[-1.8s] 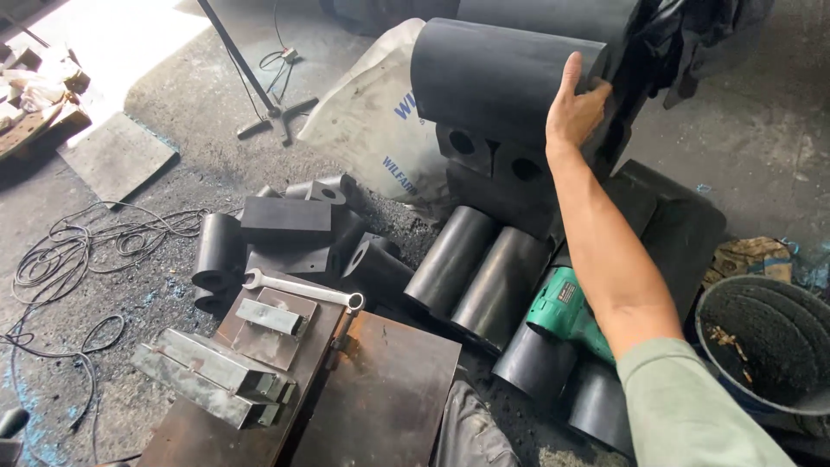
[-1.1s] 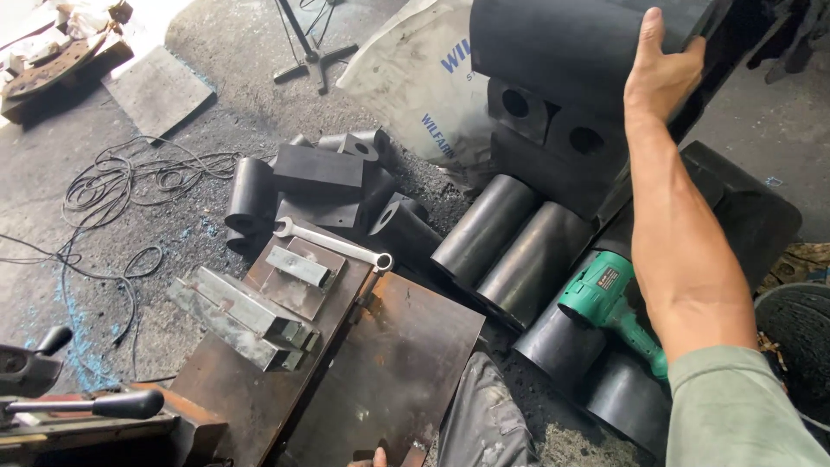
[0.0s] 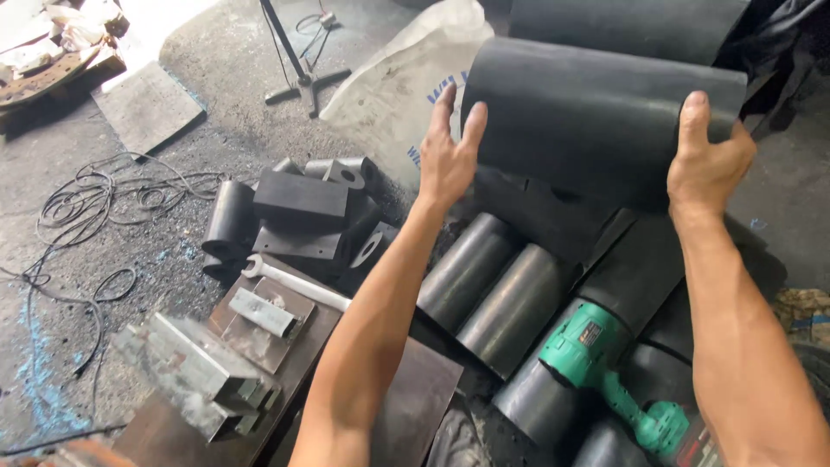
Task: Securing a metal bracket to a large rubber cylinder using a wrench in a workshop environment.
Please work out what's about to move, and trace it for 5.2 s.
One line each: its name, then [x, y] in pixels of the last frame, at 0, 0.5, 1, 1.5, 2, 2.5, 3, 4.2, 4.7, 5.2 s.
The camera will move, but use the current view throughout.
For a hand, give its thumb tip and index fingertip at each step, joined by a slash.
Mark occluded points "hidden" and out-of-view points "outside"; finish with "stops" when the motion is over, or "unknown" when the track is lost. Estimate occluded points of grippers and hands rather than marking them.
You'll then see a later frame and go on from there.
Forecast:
large black rubber cylinder: [599, 119] [583, 124] [573, 146] [594, 221] [465, 378] [298, 464] [288, 466] [270, 460] [282, 443] [280, 443]
left hand: [479, 107]/[449, 83] [465, 66]/[473, 89] [468, 167]/[475, 178] [483, 248]/[498, 254] [387, 461]/[383, 453] outside outside outside outside outside
right hand: [696, 97]/[692, 107] [683, 106]/[672, 123] [698, 122]/[685, 123] [733, 200]/[703, 187] [599, 309]/[563, 302] [343, 383]/[347, 372] [334, 386]/[358, 393] outside [304, 403]/[314, 355] [322, 435]/[305, 393]

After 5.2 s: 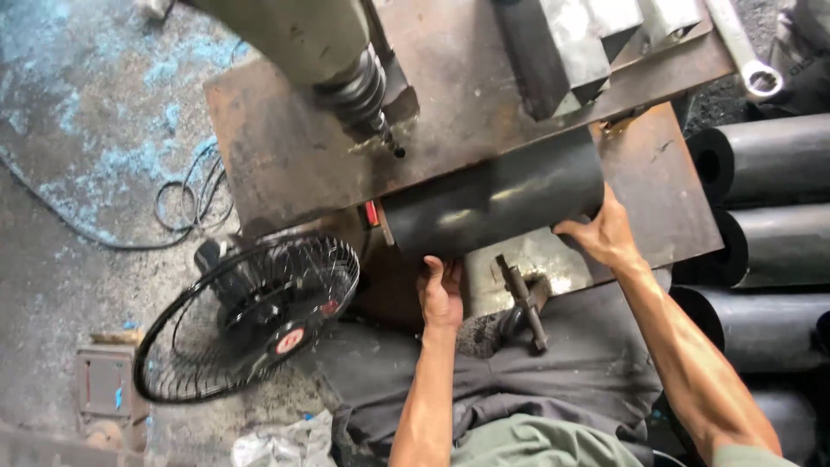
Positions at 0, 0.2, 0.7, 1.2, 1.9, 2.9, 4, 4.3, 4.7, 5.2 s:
large black rubber cylinder: [493, 197] [490, 200] [490, 167] stops
welded square metal tubes: [571, 49] [571, 49] [571, 49] [571, 49] outside [494, 24] [507, 203] [488, 197] [487, 190] [487, 189]
dark steel clamp bolt: [523, 304] [523, 304] [523, 304] [523, 304] [523, 304] [523, 304] [523, 304] [530, 277] [514, 271] [510, 270]
left hand: [429, 260]/[438, 242] [417, 250]/[428, 238] [443, 260]/[439, 238] [625, 309]/[633, 279] [629, 21]/outside [525, 1]/outside [509, 242]/[548, 177] [490, 239]/[527, 179] [492, 233]/[523, 181] [465, 213]/[512, 186]
right hand: [553, 227]/[571, 181] [546, 217]/[559, 174] [582, 217]/[598, 183] [652, 337]/[658, 274] [587, 323]/[596, 304] [592, 317]/[596, 310] [597, 291]/[597, 281] [539, 290]/[541, 270] [511, 294]/[524, 282] [533, 289]/[517, 290]

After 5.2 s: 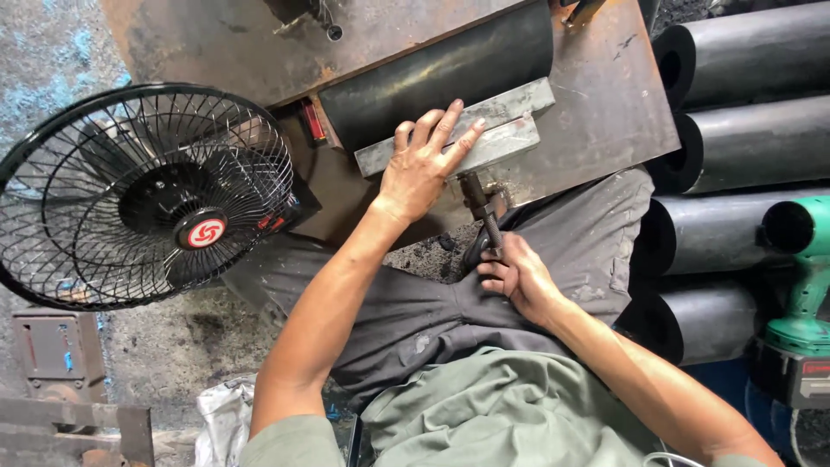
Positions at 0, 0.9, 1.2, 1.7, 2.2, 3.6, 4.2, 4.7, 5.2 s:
welded square metal tubes: [456, 132] [458, 133] [463, 143] [460, 160] [443, 169] [448, 174] stops
dark steel clamp bolt: [485, 217] [488, 213] [504, 236] [497, 251] [483, 254] [486, 262] [479, 263] [474, 260] [476, 258]
left hand: [434, 160]/[481, 122] [434, 165]/[480, 121] [447, 204]/[490, 131] [444, 214]/[486, 143] [451, 212]/[509, 158] [448, 208]/[508, 156] [446, 208]/[503, 159] [453, 207]/[510, 161] [455, 203]/[509, 158]
right hand: [511, 237]/[495, 240] [518, 230]/[492, 251] [517, 242]/[490, 263] [508, 251]/[482, 271] [481, 265]/[471, 274] [499, 266]/[476, 284] [483, 264]/[471, 283] [482, 258]/[464, 279] [477, 258]/[470, 283]

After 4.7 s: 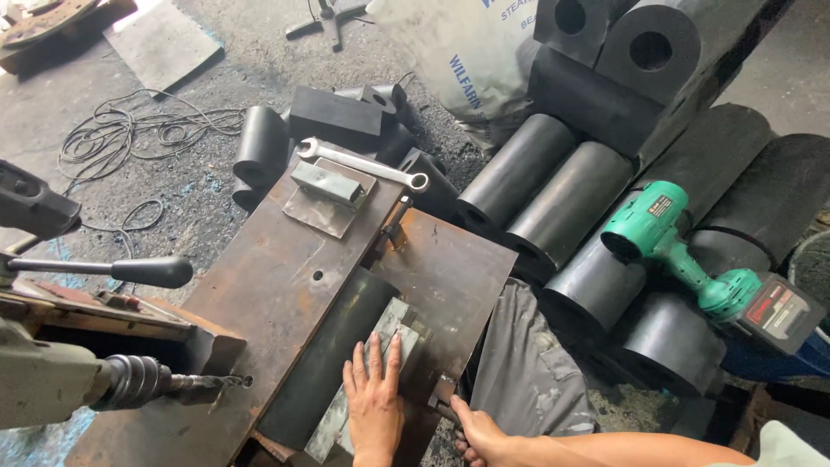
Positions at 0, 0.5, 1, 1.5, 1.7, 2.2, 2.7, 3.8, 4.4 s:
welded square metal tubes: [367, 379] [363, 376] [358, 378] [359, 382] [360, 384] [357, 384] [347, 396] [343, 383] [348, 394]
silver combination wrench: [363, 165] [363, 165] [363, 165] [363, 165] [363, 165] [363, 165] [334, 181] [450, 252] [475, 262]
metal bracket plate with short square tube: [327, 192] [327, 192] [327, 192] [327, 192] [327, 192] [327, 192] [327, 192] [327, 192] [295, 197]
dark steel clamp bolt: [445, 410] [445, 406] [438, 407] [447, 416] [448, 420] [445, 418] [422, 423] stops
left hand: [387, 391]/[394, 333] [385, 389]/[391, 332] [379, 383]/[389, 336] [379, 397]/[389, 339] [380, 403]/[390, 339] [384, 403]/[385, 337] [366, 410]/[373, 351] [369, 401]/[365, 343] [382, 394]/[360, 356]
right hand: [455, 399]/[457, 428] [453, 400]/[463, 427] [455, 408]/[471, 427] [453, 415]/[464, 436] [453, 420]/[464, 438] [464, 415]/[464, 421] [379, 207]/[384, 172] [493, 281]/[498, 264] [289, 196]/[300, 167]

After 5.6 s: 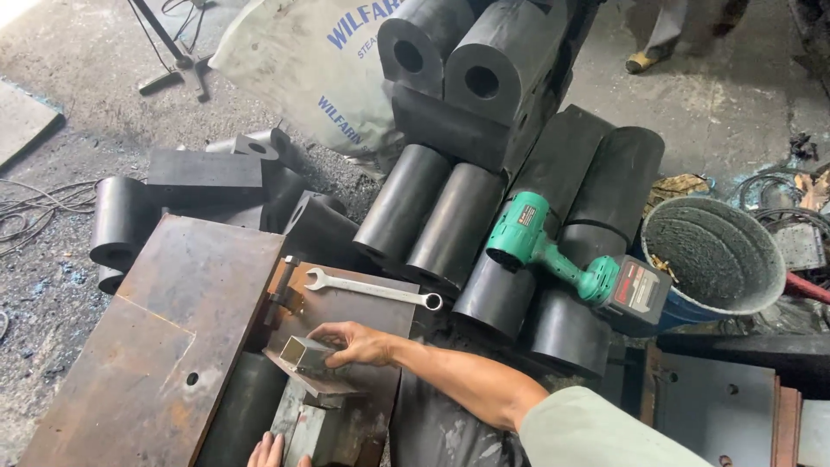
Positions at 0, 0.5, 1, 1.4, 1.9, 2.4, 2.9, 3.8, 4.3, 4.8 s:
welded square metal tubes: [301, 428] [304, 426] [307, 423] [310, 421] [284, 450] [258, 431] [252, 421] [263, 430] [270, 419] [272, 412]
metal bracket plate with short square tube: [309, 361] [315, 346] [315, 351] [293, 337] [290, 324] [248, 311] stops
dark steel clamp bolt: [280, 288] [280, 288] [280, 288] [280, 288] [280, 288] [280, 288] [256, 242] [261, 251] [275, 224] [280, 199]
right hand: [328, 368]/[306, 341] [334, 357]/[313, 331] [335, 357]/[319, 331] [313, 341]/[303, 325] [303, 318]/[302, 306] [303, 257]/[309, 264] [283, 213]/[282, 214] [282, 210]/[292, 221] [288, 191]/[291, 198] [281, 168]/[289, 174]

